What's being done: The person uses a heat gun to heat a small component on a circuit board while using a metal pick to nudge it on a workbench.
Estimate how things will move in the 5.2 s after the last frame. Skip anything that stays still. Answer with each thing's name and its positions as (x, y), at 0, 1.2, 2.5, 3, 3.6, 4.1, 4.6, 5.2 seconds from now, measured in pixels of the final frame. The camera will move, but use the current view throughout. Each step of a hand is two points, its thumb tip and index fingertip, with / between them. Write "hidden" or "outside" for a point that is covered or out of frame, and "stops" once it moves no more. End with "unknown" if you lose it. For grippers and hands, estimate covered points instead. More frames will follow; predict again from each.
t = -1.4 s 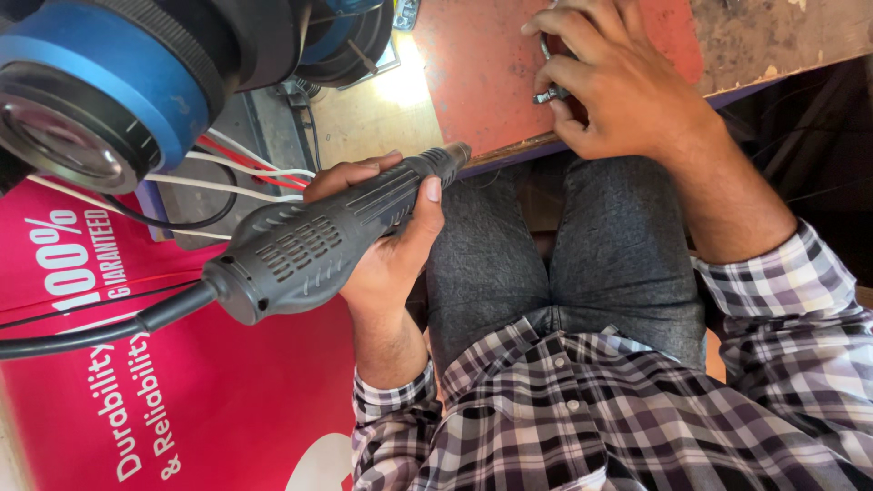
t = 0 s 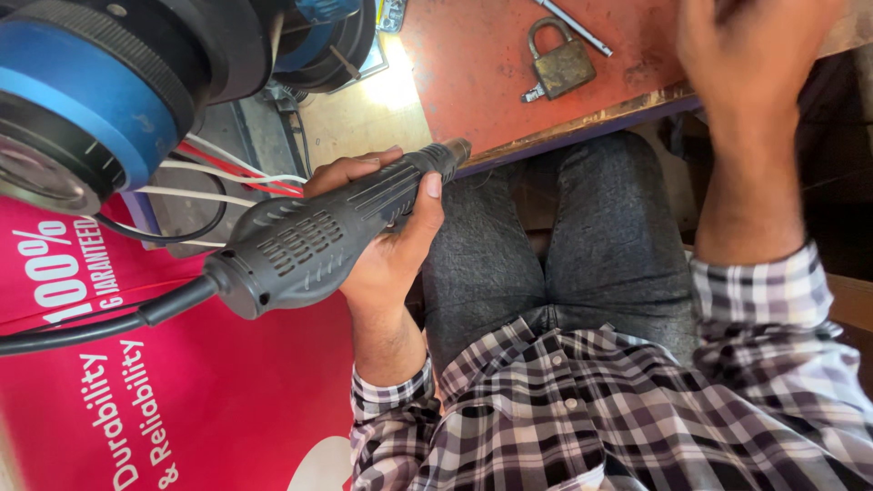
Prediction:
black heat gun: (334, 229) (340, 216) (335, 219) (334, 257) (347, 244) (334, 242) (327, 245) (340, 245)
left hand: (431, 177)/(370, 166) (439, 164)/(378, 149) (439, 169)/(376, 154) (416, 207)/(346, 199) (426, 198)/(356, 187) (413, 199)/(344, 188) (407, 201)/(339, 190) (416, 202)/(346, 194)
right hand: outside (546, 149)/(546, 146) (543, 143)/(545, 147) (545, 143)/(548, 144) (544, 144)/(550, 143) (546, 139)/(552, 130) (553, 149)/(559, 141) (548, 149)/(558, 150)

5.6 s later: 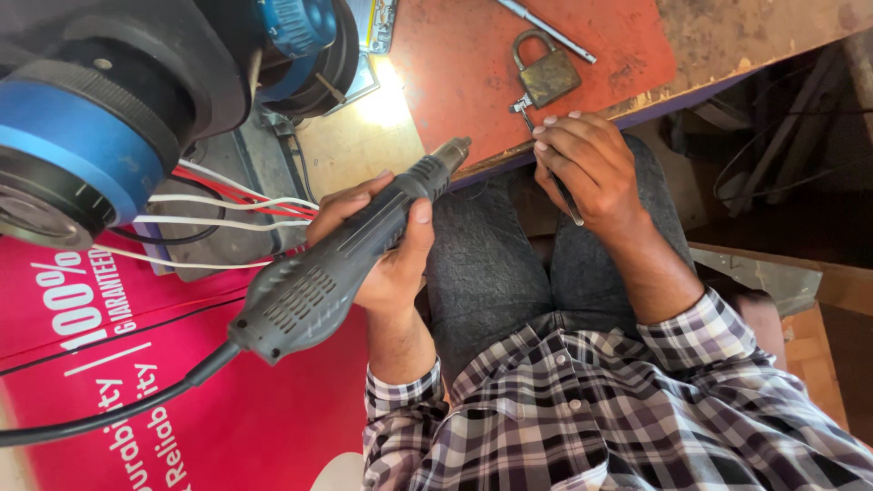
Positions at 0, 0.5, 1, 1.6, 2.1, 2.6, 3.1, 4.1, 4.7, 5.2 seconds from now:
black heat gun: (348, 252) (381, 195) (425, 130) (467, 70) (459, 68) (453, 72) (449, 74) (438, 77) stops
left hand: (424, 202)/(352, 195) (469, 146)/(404, 126) (512, 108)/(487, 122) (540, 90)/(497, 86) (530, 85)/(487, 85) (529, 90)/(486, 93) (529, 91)/(494, 101) (523, 91)/(483, 99) (522, 95)/(491, 104) (527, 92)/(495, 108)

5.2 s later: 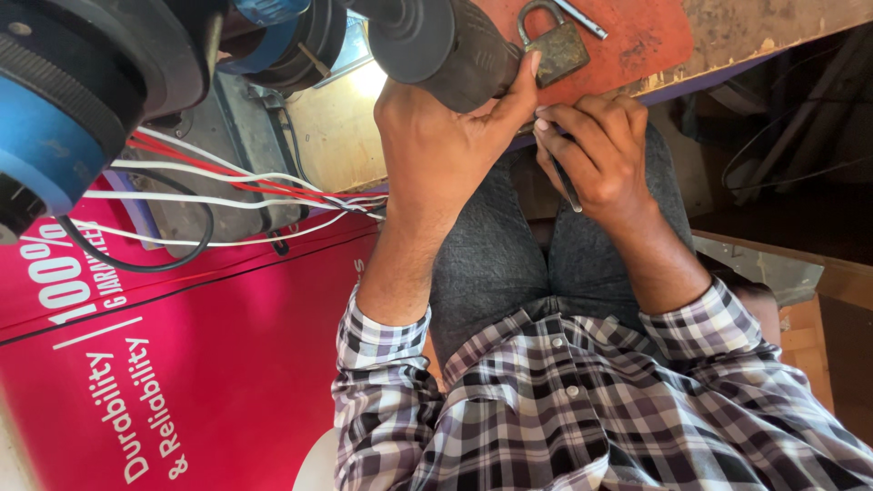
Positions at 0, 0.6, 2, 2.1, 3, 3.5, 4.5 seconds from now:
black heat gun: (445, 50) (445, 50) (496, 34) (493, 36) (482, 37) stops
left hand: (535, 65)/(500, 82) (535, 72)/(499, 74) (546, 53)/(499, 37) (546, 55)/(502, 37) (544, 53)/(506, 47) (545, 52)/(503, 40) (546, 53)/(507, 47)

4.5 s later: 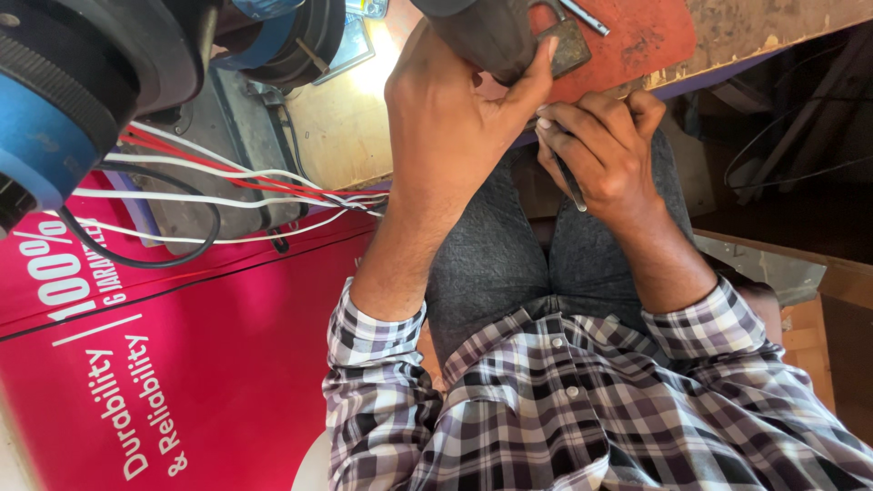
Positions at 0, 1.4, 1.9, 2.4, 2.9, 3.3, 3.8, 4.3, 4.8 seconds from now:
black heat gun: (483, 30) (480, 29) (485, 31) (481, 31) (486, 33) (483, 31) (489, 33) (496, 31) (529, 31)
left hand: (548, 48)/(509, 41) (540, 46)/(498, 43) (547, 49)/(504, 42) (546, 43)/(499, 39) (547, 52)/(505, 46) (550, 46)/(503, 43) (552, 54)/(511, 44) (553, 45)/(510, 37) (581, 27)/(513, 18)

